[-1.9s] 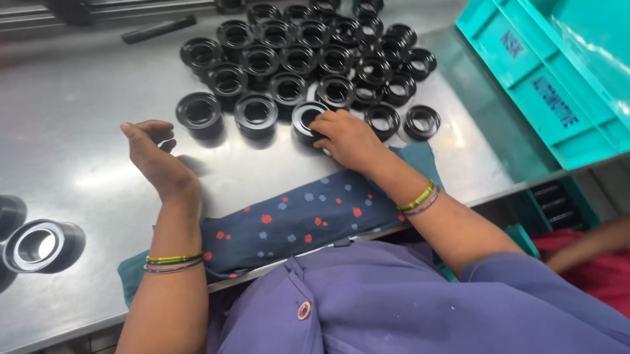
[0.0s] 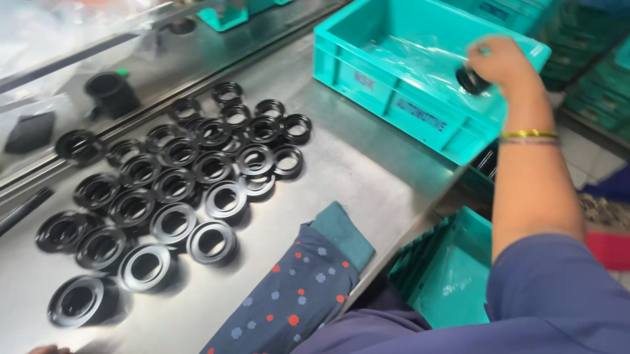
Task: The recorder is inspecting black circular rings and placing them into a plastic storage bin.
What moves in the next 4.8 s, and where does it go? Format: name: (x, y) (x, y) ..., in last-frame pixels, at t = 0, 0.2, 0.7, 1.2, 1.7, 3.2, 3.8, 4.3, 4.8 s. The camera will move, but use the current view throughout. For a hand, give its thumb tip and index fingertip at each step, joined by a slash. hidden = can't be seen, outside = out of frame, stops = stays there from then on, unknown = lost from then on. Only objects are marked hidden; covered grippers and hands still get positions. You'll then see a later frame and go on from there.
black ring stack: (285, 161) (285, 161) (285, 161) (285, 161) (278, 174) (406, 46) hidden hidden hidden
black ring stack: (264, 132) (264, 132) (264, 132) (264, 132) (264, 132) (264, 132) (264, 132) (264, 132) (260, 148)
right hand: (464, 57)/(467, 52) (444, 97)/(443, 93) (383, 93)/(399, 96) (388, 79)/(403, 70) (253, 215)/(228, 189) (403, 37)/(407, 14) (376, 99)/(371, 98) (353, 77)/(356, 60) (252, 165)/(239, 138)

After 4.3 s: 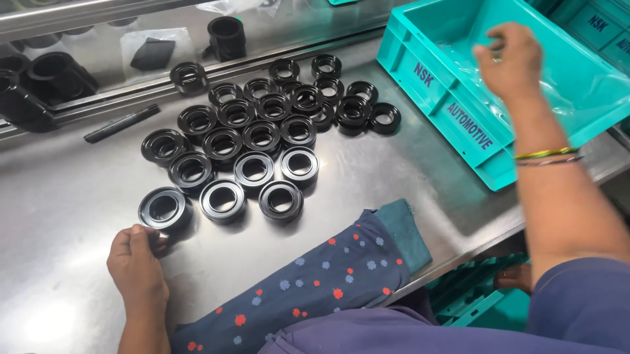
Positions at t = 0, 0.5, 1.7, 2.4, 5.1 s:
black ring stack: (352, 111) (348, 116) (486, 25) hidden hidden
black ring stack: (384, 118) (384, 118) (384, 118) (384, 118) (520, 2)
right hand: (466, 67)/(475, 50) (340, 129)/(337, 99) (495, 10)/outside (461, 75)/(457, 85) outside

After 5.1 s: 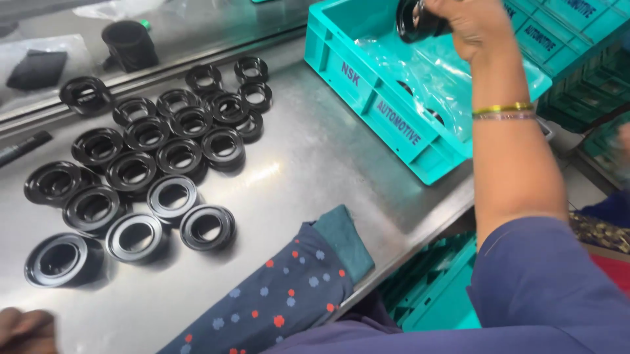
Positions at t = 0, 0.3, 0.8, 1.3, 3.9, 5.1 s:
black ring stack: (421, 20) (378, 65) hidden hidden hidden hidden
black ring stack: (227, 109) (227, 109) (227, 109) (222, 126) hidden hidden
black ring stack: (251, 71) (251, 71) (251, 71) (251, 71) (251, 71) (231, 102)
right hand: (424, 6)/outside (368, 42)/(368, 48) (363, 64)/(364, 60) (243, 148)/(208, 115) (352, 8)/(359, 18) (236, 116)/(221, 82)

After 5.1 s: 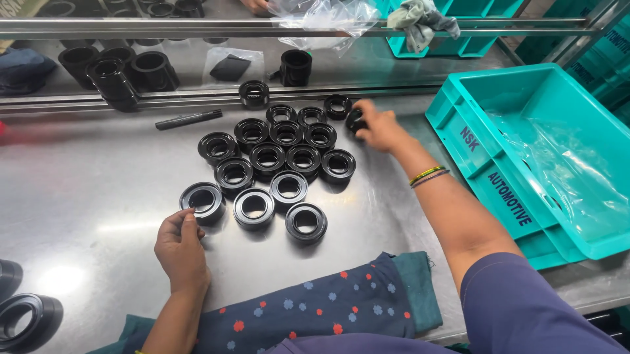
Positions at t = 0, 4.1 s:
black ring stack: (357, 121) (555, 203)
left hand: (190, 215)/(194, 211) (172, 227)/(168, 219)
right hand: (358, 133)/(357, 103) (567, 157)/(585, 152)

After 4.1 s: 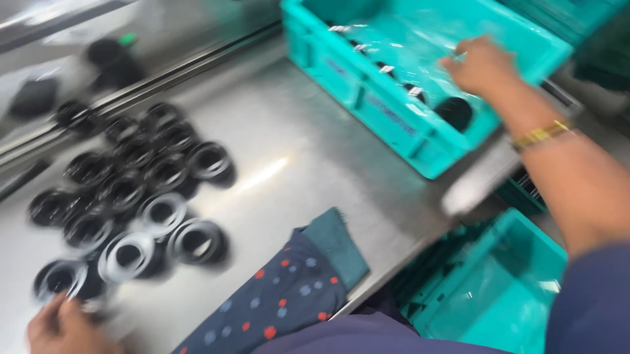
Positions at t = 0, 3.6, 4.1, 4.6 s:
black ring: (197, 243) (425, 81) stops
right hand: (444, 63)/(459, 51) (431, 59)/(435, 63) (450, 79)/(459, 82) (399, 23)/(400, 19)

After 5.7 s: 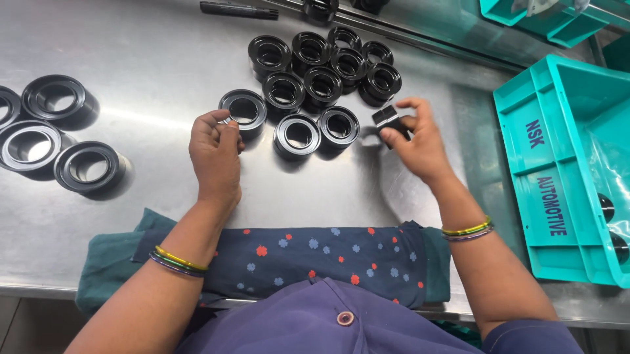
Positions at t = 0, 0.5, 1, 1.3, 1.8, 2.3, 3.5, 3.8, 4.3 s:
black ring stack: (338, 128) (343, 114) (385, 163) (410, 176) outside (595, 172) (614, 183) stops
black ring: (382, 82) (382, 82) (382, 82) (382, 82) (382, 82) (382, 82) (379, 94) (406, 87) (390, 47)
left hand: (235, 124)/(229, 114) (241, 125)/(235, 114) (243, 137)/(240, 121) (243, 133)/(236, 121) (237, 142)/(231, 129) (230, 145)/(227, 131) (229, 135)/(223, 126) stops
right hand: (380, 138)/(390, 107) (340, 154)/(326, 94) (393, 178)/(381, 142) (416, 201)/(422, 161) outside (624, 142)/(601, 153) (385, 114)/(386, 64) (394, 96)/(407, 54) (380, 77)/(379, 26)

